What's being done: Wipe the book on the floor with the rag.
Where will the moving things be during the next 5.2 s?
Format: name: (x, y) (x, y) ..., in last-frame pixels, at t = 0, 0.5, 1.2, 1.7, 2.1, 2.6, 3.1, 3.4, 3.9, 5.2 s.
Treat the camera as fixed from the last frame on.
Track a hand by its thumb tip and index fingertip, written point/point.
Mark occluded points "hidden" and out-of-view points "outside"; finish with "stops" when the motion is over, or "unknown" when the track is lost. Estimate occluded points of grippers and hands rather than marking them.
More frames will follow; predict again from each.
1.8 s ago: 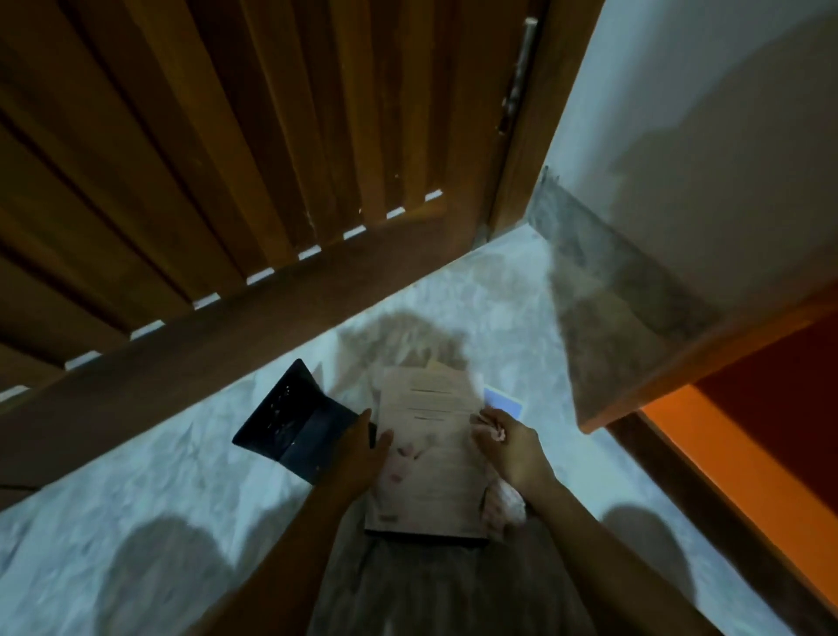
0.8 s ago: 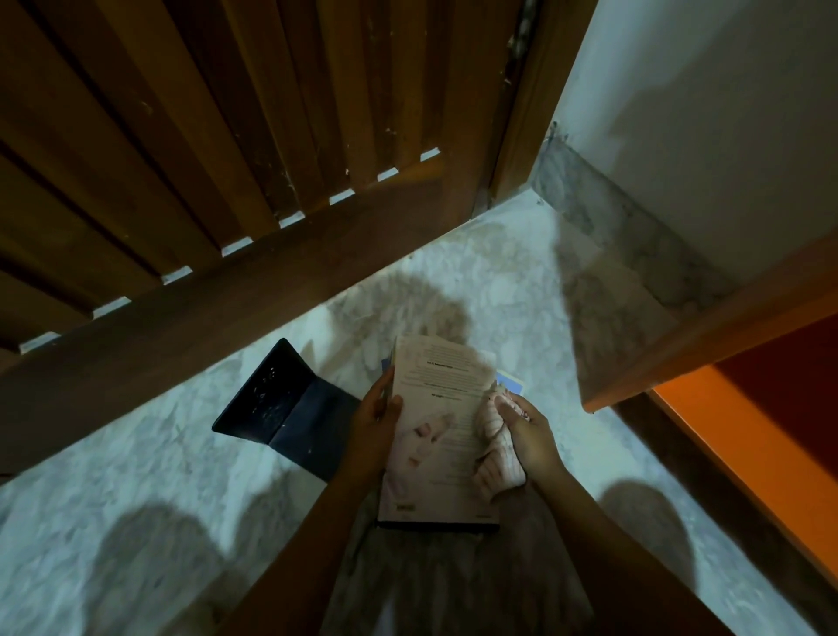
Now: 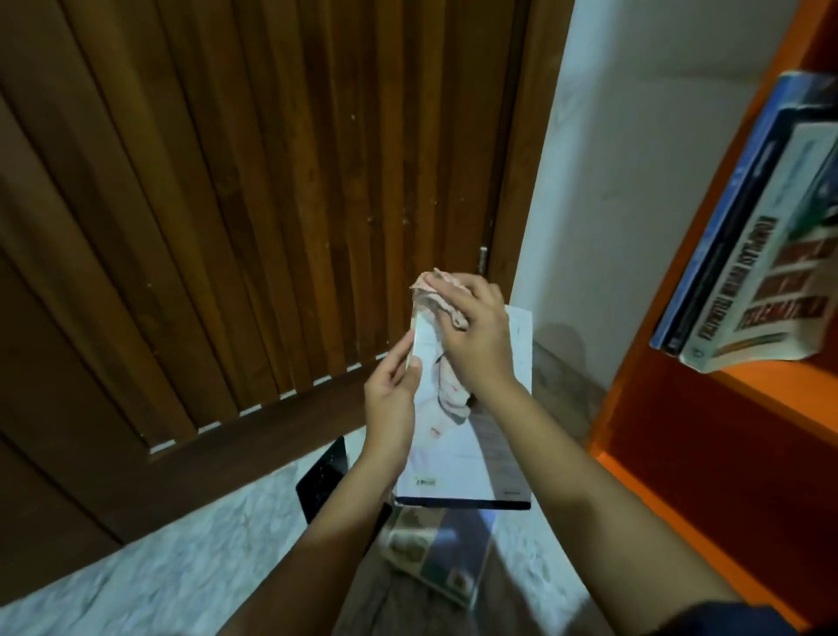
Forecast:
white rag with red checks: (446, 344) (471, 356) (498, 419) (533, 411) (565, 416) (548, 429) (499, 433) (470, 407) (504, 356) (451, 452)
white book titled Allah: (466, 409) (496, 382) (472, 365) (436, 358) (461, 349) (478, 358) (462, 371) (442, 366) (478, 368) (436, 327)
left hand: (421, 359)/(418, 329) (440, 339)/(434, 306) (423, 336)/(411, 309) (375, 337)/(364, 316) (391, 321)/(383, 293) (468, 329)/(453, 283) (491, 322)/(431, 246) (429, 293)/(367, 250) (405, 275)/(383, 238) (351, 261)/(333, 244)
right hand: (437, 306)/(428, 276) (464, 303)/(460, 265) (504, 373)/(497, 337) (541, 364)/(537, 335) (515, 374)/(535, 322) (515, 388)/(533, 350) (473, 412)/(492, 359) (452, 393)/(461, 337) (524, 290)/(528, 260) (444, 414)/(435, 372)

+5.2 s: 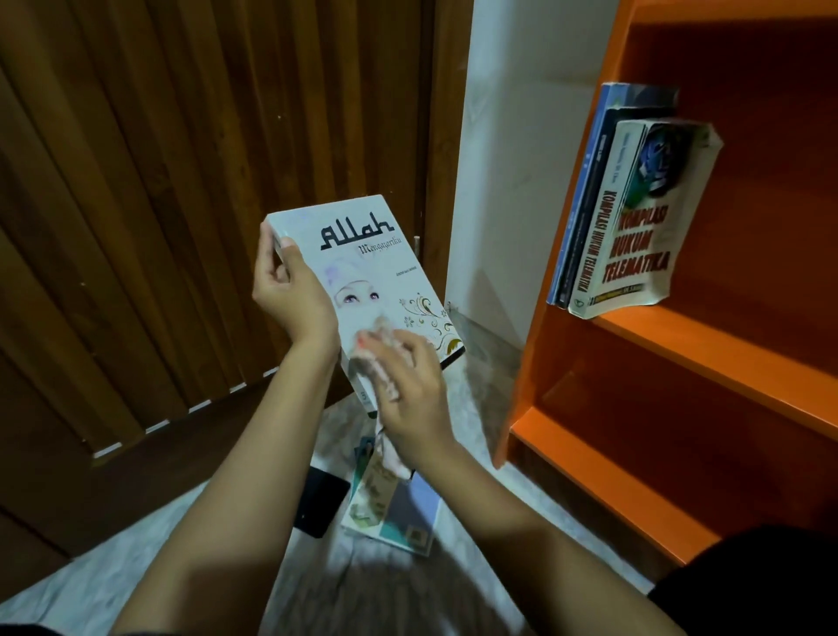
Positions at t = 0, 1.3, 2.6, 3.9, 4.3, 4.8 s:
white rag with red checks: (385, 397) (707, 273) (679, 259) (595, 300) (491, 418) (451, 507)
white book titled Allah: (364, 295) (652, 254) (656, 223) (671, 219) stops
left hand: (285, 243)/(268, 231) (606, 160)/(592, 120) (662, 187)/(642, 119) (497, 276)/(488, 249) (417, 379)/(407, 365) (371, 472)/(366, 472)
right hand: (378, 369)/(365, 332) (746, 207)/(745, 196) (708, 200)/(721, 195) (611, 238)/(614, 222) (488, 375)/(488, 362) (439, 462)/(435, 466)

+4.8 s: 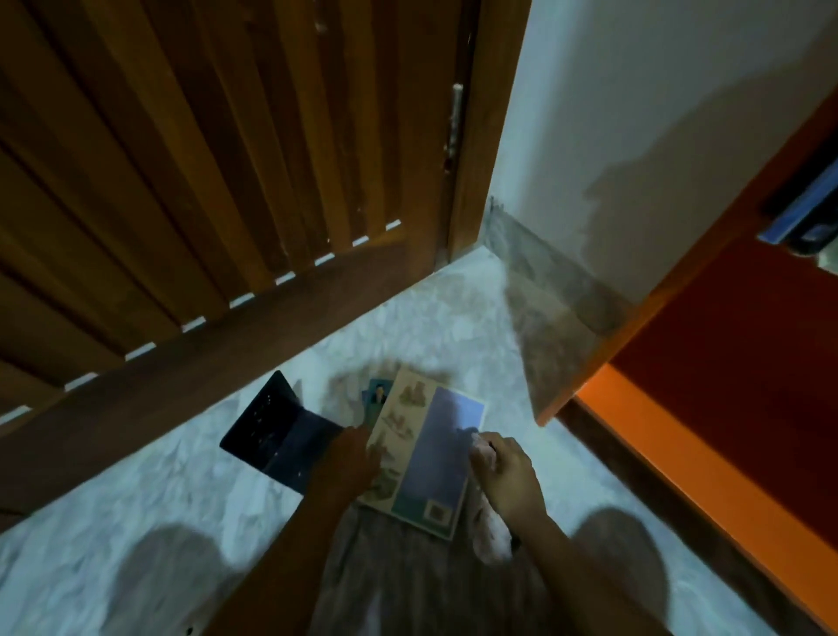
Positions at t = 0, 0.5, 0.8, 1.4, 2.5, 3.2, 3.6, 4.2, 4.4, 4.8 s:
white rag with red checks: (487, 505) (463, 489) (459, 493) (520, 447) outside (638, 280) (600, 398) (772, 380) (702, 375) (593, 414)
blue and cream book titled kolam hias: (422, 452) (421, 449) (411, 455) (393, 376) (730, 161) (580, 186) (454, 120) (470, 244) (483, 250) (496, 277)
left hand: (381, 443)/(375, 438) (386, 456)/(371, 451) (369, 459)/(362, 461) (338, 364)/(291, 313) unknown
right hand: (473, 444)/(466, 442) (459, 446)/(454, 457) (458, 448)/(446, 446) (496, 370)/(477, 359) unknown

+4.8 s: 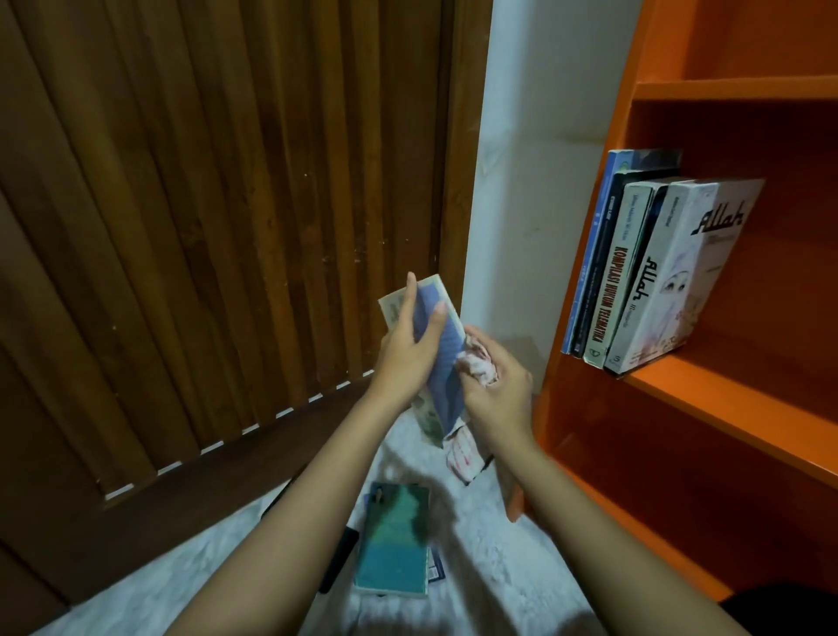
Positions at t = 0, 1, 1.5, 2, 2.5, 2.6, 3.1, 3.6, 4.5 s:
white rag with red checks: (469, 407) (459, 340) (455, 381) (463, 411) (459, 435) (439, 466) (514, 428) (748, 396) (728, 319)
blue and cream book titled kolam hias: (429, 357) (477, 398) (476, 377) (449, 379) (417, 359) (413, 356) (444, 387) (669, 337) (707, 278)
left hand: (445, 304)/(411, 270) (415, 296)/(415, 271) (407, 292)/(410, 275) (405, 292)/(410, 277) (352, 292)/(353, 279) (338, 296)/(338, 282) (383, 288)/(384, 271) (599, 219)/(605, 184) (695, 235)/(663, 178)
right hand: (458, 362)/(461, 324) (458, 275)/(466, 274) (451, 313)/(458, 311) (470, 342)/(474, 344) (453, 383)/(456, 379) (427, 411)/(429, 402) (511, 362)/(516, 348) (770, 300)/(794, 257) (747, 250)/(747, 242)

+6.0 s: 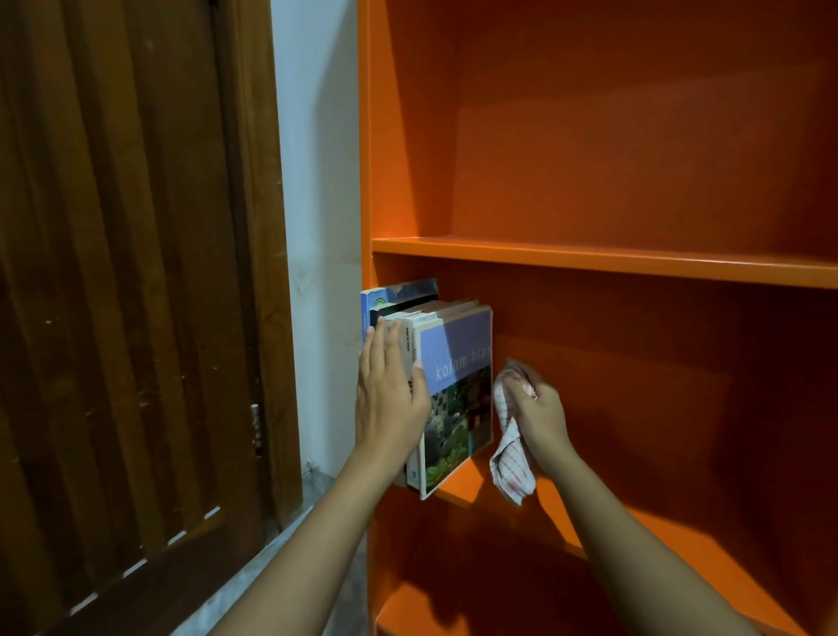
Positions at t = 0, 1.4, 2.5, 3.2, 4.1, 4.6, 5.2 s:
white rag with red checks: (511, 439) outside outside (164, 568) (191, 621) outside outside
teal book titled Arbitrase Online: hidden outside outside (200, 594) (205, 536) (167, 551) (172, 584)
left hand: (417, 358)/(394, 314) outside outside (148, 560)/(153, 526) (144, 547)/(135, 515) (109, 562)/(105, 532) (103, 577)/(99, 539)
right hand: (507, 374)/(507, 358) outside outside (153, 490)/(139, 462) (202, 533)/(194, 496) (255, 558)/(241, 524) (235, 581)/(248, 531)

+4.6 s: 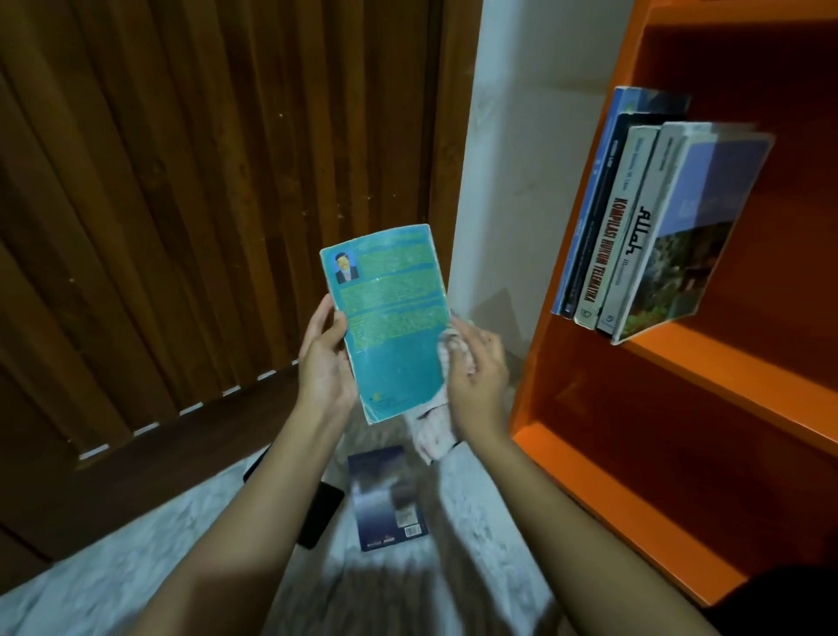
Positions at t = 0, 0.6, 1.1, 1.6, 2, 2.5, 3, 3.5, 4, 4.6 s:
white rag with red checks: (439, 404) (461, 412) (458, 430) (445, 441) (434, 422) (459, 318) (445, 373) (433, 403) (456, 420) (688, 337)
teal book titled Arbitrase Online: (390, 323) (394, 347) (413, 362) (413, 366) (425, 342) (452, 348) (445, 336) (424, 341) (407, 334) (633, 292)
left hand: (350, 318)/(342, 297) (346, 328)/(339, 301) (379, 340)/(370, 314) (426, 323)/(381, 290) (396, 291)/(376, 256) (401, 285)/(398, 257) (401, 280)/(394, 254) (377, 291)/(372, 266) (357, 290)/(352, 266) (590, 212)/(583, 166)
right hand: (456, 348)/(448, 317) (438, 361)/(448, 327) (450, 372)/(464, 336) (444, 404)/(441, 350) (440, 346)/(460, 308) (465, 246)/(466, 224) (443, 306)/(449, 274) (442, 340)/(451, 308) (468, 367)/(469, 343) (723, 255)/(731, 225)

